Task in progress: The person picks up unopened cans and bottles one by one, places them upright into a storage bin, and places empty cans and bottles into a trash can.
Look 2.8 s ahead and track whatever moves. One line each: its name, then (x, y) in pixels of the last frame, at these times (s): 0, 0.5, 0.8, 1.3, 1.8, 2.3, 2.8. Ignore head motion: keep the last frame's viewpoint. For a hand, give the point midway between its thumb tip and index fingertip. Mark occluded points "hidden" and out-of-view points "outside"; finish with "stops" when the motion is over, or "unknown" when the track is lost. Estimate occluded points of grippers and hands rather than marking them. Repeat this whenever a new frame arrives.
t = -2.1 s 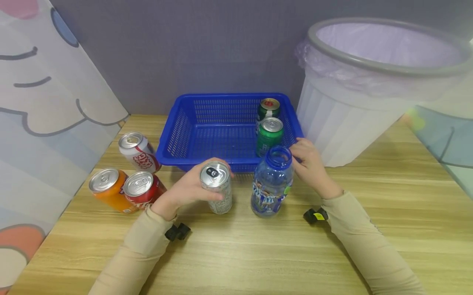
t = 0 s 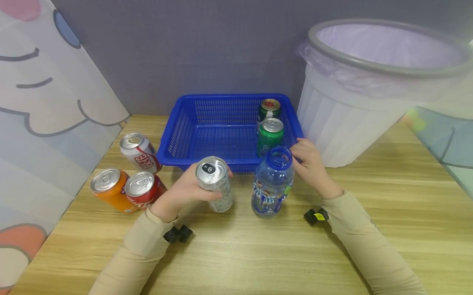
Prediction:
tall silver can: (216, 185) (215, 185) (215, 181) (214, 167) (219, 145) (222, 117) (228, 108)
left hand: (224, 186) (224, 184) (224, 182) (223, 164) (230, 136) (232, 101) (237, 90)

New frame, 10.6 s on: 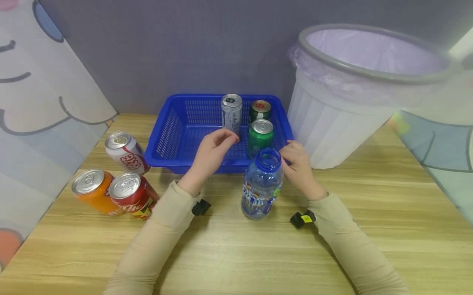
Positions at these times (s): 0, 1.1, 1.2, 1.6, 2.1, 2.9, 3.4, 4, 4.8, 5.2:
left hand: (236, 138) (231, 155) (230, 156) (224, 163) (202, 173) (169, 168) (151, 168) (141, 179) (142, 188) (139, 190)

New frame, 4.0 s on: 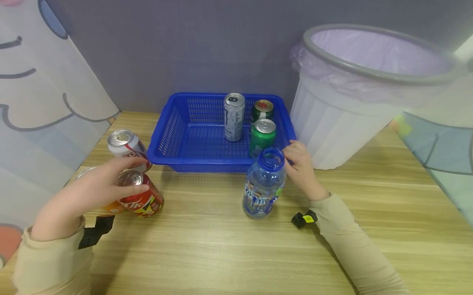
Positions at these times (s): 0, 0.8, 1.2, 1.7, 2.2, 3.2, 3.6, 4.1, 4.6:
red soda can: (140, 196) (140, 196) (142, 196) (147, 192) (147, 192) (152, 190) stops
left hand: (143, 177) (144, 186) (141, 188) (145, 188) (146, 187) (150, 183) stops

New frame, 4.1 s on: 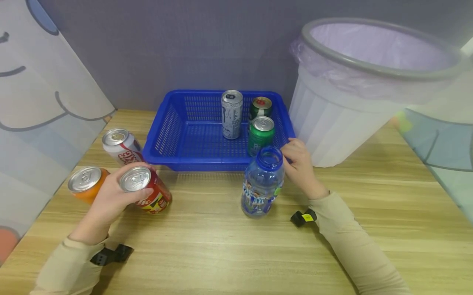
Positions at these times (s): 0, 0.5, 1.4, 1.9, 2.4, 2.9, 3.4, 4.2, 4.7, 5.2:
red soda can: (146, 190) (147, 191) (156, 190) (169, 189) (186, 185) (198, 183) (209, 184) (211, 177) (212, 163) (212, 143)
left hand: (147, 181) (148, 181) (158, 183) (175, 182) (192, 179) (207, 177) (217, 177) (219, 167) (218, 148) (211, 124)

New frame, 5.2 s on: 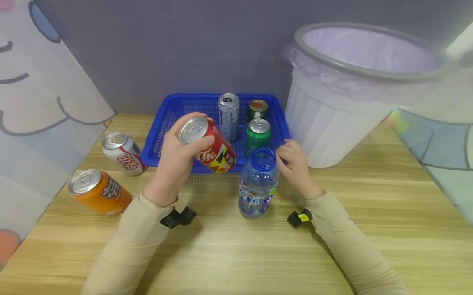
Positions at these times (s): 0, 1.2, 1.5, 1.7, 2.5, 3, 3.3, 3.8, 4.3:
red soda can: (208, 145) (221, 134) (222, 137) (224, 137) (227, 140) stops
left hand: (207, 126) (223, 117) (228, 120) (230, 122) (235, 126) stops

